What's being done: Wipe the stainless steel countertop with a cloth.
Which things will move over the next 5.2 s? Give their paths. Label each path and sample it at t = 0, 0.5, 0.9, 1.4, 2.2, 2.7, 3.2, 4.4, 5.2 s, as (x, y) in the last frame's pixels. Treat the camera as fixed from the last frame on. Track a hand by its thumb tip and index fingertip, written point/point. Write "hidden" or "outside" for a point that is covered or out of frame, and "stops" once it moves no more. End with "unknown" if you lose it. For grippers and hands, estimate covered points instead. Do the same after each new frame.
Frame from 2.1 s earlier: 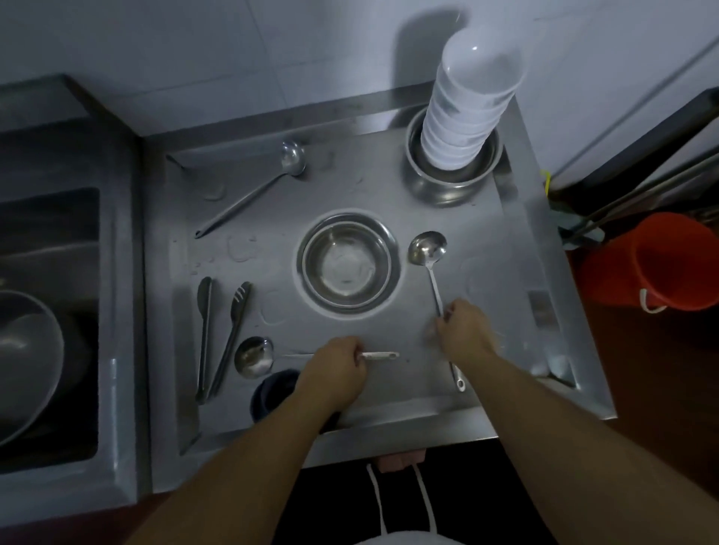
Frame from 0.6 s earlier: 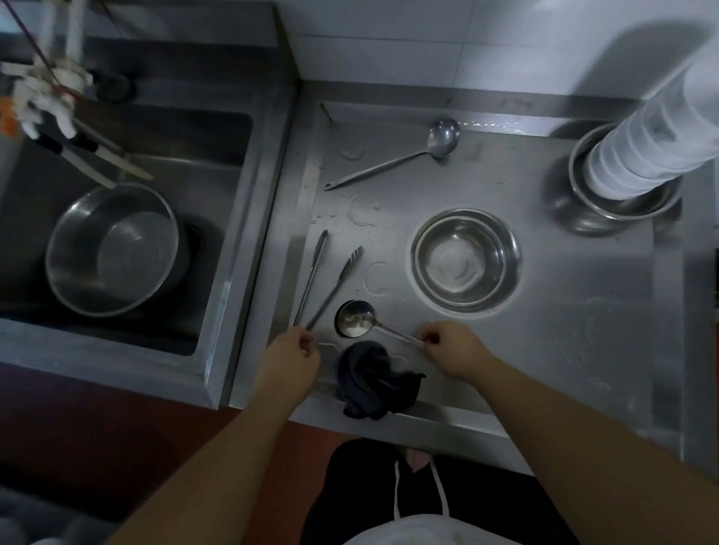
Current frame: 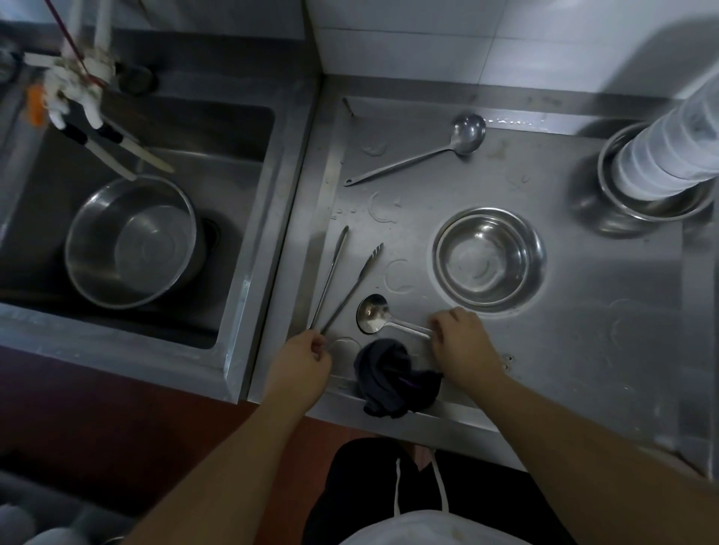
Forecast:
dark cloth: (393, 379) (405, 383) (543, 413) (570, 419) (641, 423) (602, 287) (528, 310) (577, 226) (524, 160)
left hand: (321, 349)/(324, 341) (353, 337)/(359, 330) (466, 337)/(472, 329) (511, 356)/(515, 353) (517, 347)/(520, 344) (479, 313)/(476, 296) (460, 317)/(457, 301) (464, 294)/(462, 281) (394, 169)/(388, 157)
right hand: (441, 340)/(439, 333) (400, 416)/(389, 385) (527, 444)/(527, 420) (542, 448)/(530, 415) (623, 454)/(620, 413) (570, 305)/(579, 275) (507, 335)/(501, 302) (550, 245)/(559, 218) (512, 183)/(514, 159)

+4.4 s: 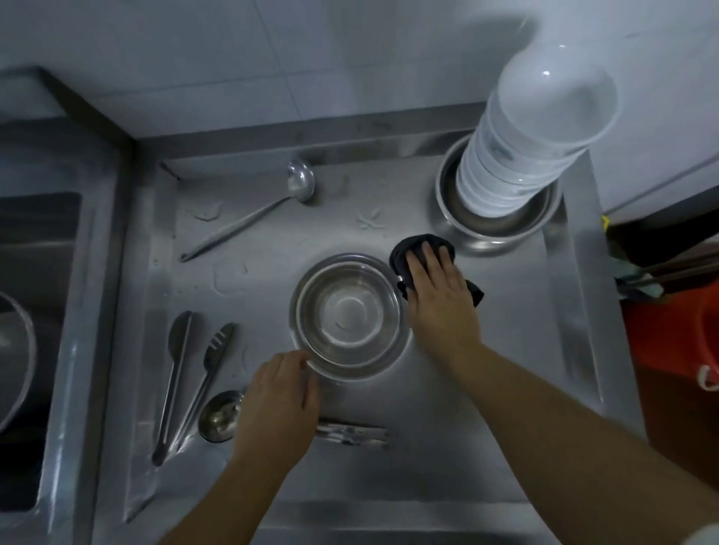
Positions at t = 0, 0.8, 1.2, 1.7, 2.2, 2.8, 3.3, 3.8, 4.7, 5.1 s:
long steel ladle: (254, 217) (265, 208) (260, 216) (215, 225) (200, 239) stops
dark cloth: (427, 264) (365, 201) (377, 172) (338, 195) (277, 188) (459, 287) (530, 315) (531, 314) (523, 254) (496, 158)
steel basin with stacked white bowls: (515, 157) (515, 157) (515, 157) (515, 157) (515, 157) (515, 157) (511, 167) (498, 168) (380, 185) (374, 184)
left hand: (311, 377)/(309, 360) (223, 237)/(219, 221) (215, 241)/(214, 237) (192, 264)/(188, 267) (183, 283)/(178, 283) (254, 284)/(244, 253) (464, 223)/(464, 238) (451, 215)/(447, 215) (341, 224)/(338, 228) (333, 223)/(330, 230)
right hand: (411, 287)/(415, 254) (358, 224)/(358, 196) (360, 189)/(371, 155) (332, 218)/(333, 189) (272, 210)/(263, 182) (443, 309)/(452, 278) (510, 336)/(524, 303) (506, 338)/(521, 301) (500, 275)/(513, 242) (472, 176)/(486, 143)

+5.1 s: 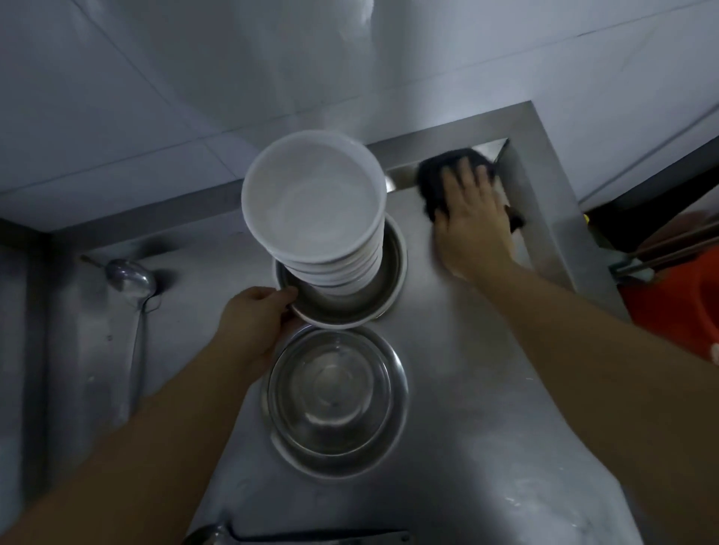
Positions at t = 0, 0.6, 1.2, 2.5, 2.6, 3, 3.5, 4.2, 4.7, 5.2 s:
steel ladle: (275, 542) (275, 542) (275, 542) (275, 542) (275, 542) (275, 542) (275, 542) (275, 542) (286, 527) (290, 520)
dark cloth: (461, 184) (450, 257) (488, 408) outside outside (515, 436) (554, 441) (349, 269) (359, 279) (359, 279)
steel basin with stacked white bowls: (330, 242) (336, 239) (412, 194) (468, 176) stops
left hand: (293, 292)/(291, 300) (303, 302)/(301, 279) (372, 259)/(371, 243) outside outside outside outside outside outside outside
right hand: (439, 209)/(446, 170) (444, 291)/(436, 254) (488, 454)/(476, 404) outside outside (496, 480)/(507, 431) (522, 477)/(540, 432) (332, 323)/(332, 265) outside outside/(315, 538)

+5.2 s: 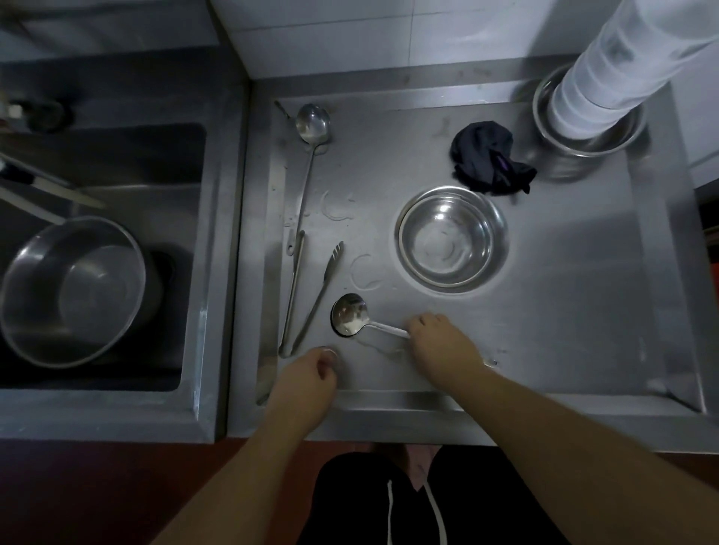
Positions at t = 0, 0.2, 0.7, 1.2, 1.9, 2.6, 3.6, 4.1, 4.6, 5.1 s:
steel ladle: (389, 329) (398, 332) (493, 311) (566, 291) (578, 286) (578, 286) (578, 286) (578, 286) hidden hidden
steel ladle: (389, 328) (400, 330) (505, 309) (591, 287) (607, 301) hidden hidden hidden hidden hidden
long steel ladle: (307, 180) (307, 180) (307, 180) (307, 180) (307, 180) (306, 173) (338, 160) (522, 265) (590, 300) (588, 298)
left hand: (326, 368)/(338, 363) (336, 369)/(344, 366) (412, 351)/(414, 353) (462, 349)/(462, 348) (389, 315)/(394, 311) (283, 197)/(287, 204) (330, 184)/(332, 180) (457, 269)/(457, 272) (483, 336)/(480, 334) (458, 355)/(459, 351)
right hand: (422, 337)/(417, 331) (437, 340)/(427, 334) (533, 359)/(533, 350) (608, 320)/(603, 321) (548, 290)/(552, 288) (317, 185)/(321, 189) (338, 173)/(333, 175) (539, 278)/(530, 278) (614, 319)/(608, 324) (615, 312)/(605, 314)

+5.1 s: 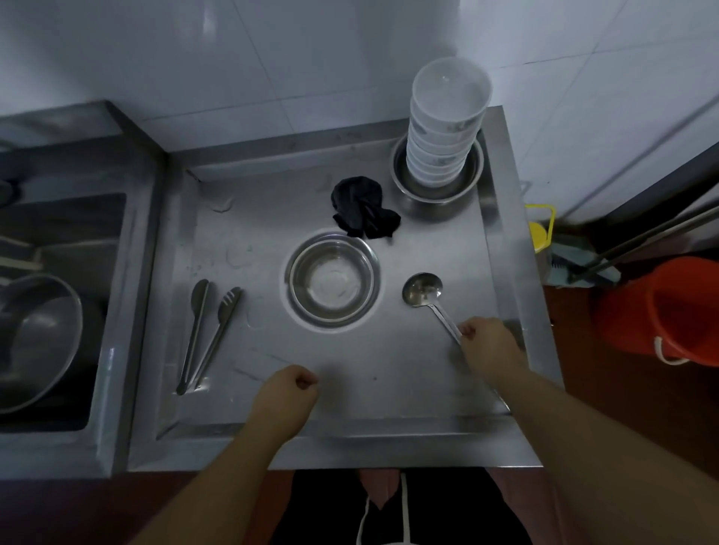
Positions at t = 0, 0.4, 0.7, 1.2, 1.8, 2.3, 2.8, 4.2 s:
steel tongs: (207, 335) (207, 335) (204, 322) (219, 322) (243, 320) (365, 360) (425, 375) (374, 367)
left hand: (314, 386)/(316, 382) (268, 381)/(272, 377) (210, 360)/(206, 356) (210, 353)/(192, 336) (230, 350)/(216, 333) (343, 392)/(340, 359) (391, 397)/(395, 369) (256, 266)/(256, 257)
right hand: (468, 339)/(460, 340) (459, 335)/(454, 334) (339, 332)/(338, 339) (244, 331)/(254, 328) (293, 335)/(298, 337) (453, 350)/(454, 352) (503, 325)/(498, 326) (338, 201)/(346, 178)

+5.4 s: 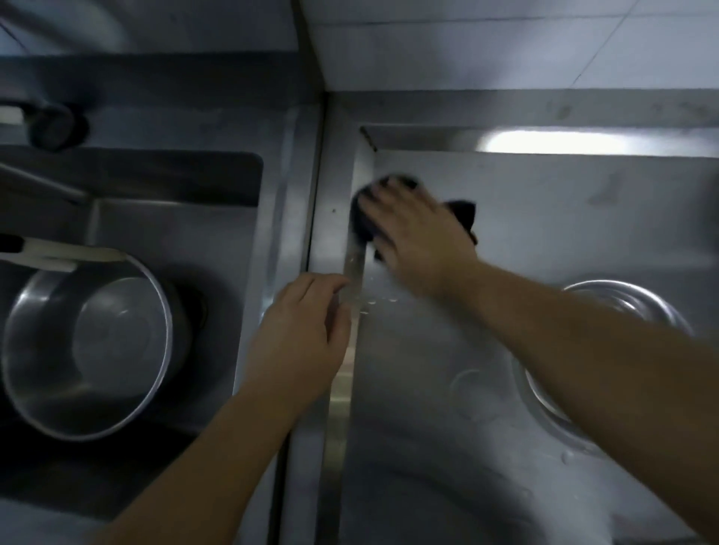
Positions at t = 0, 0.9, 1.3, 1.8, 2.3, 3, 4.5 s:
dark cloth: (399, 214) (364, 287) (494, 177) (536, 210) (445, 449) (482, 519) (386, 335)
left hand: (343, 305)/(345, 283) (329, 370)/(337, 347) (332, 337)/(337, 315) (364, 343)/(365, 323) (366, 374)/(361, 355) (418, 517)/(406, 481) (218, 484)/(228, 473)
right hand: (376, 238)/(364, 196) (355, 315)/(329, 285) (457, 181)/(465, 143) (504, 211)/(506, 178) (441, 503)/(405, 469) outside/(445, 516) (349, 341)/(363, 297)

